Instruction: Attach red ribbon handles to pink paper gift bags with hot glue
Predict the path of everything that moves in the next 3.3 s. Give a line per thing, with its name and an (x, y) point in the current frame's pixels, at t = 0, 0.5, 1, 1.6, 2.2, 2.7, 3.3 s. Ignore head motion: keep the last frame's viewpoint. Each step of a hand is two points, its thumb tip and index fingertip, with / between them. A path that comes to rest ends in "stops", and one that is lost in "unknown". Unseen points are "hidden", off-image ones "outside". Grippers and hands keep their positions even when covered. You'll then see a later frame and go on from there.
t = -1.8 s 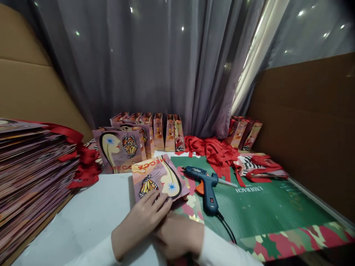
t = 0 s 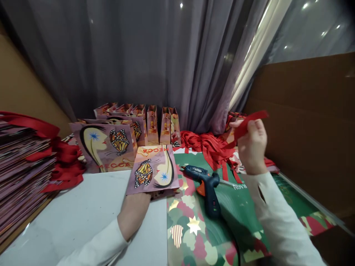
red ribbon strip: (242, 129) (205, 212) (202, 223) (199, 226) (197, 227) (196, 223) (198, 222)
right hand: (244, 124)/(236, 125) (158, 206)/(156, 207) (155, 195)/(152, 203) (158, 191)/(156, 201) (160, 190)/(160, 202) (159, 188)/(158, 198) (158, 189)/(160, 195)

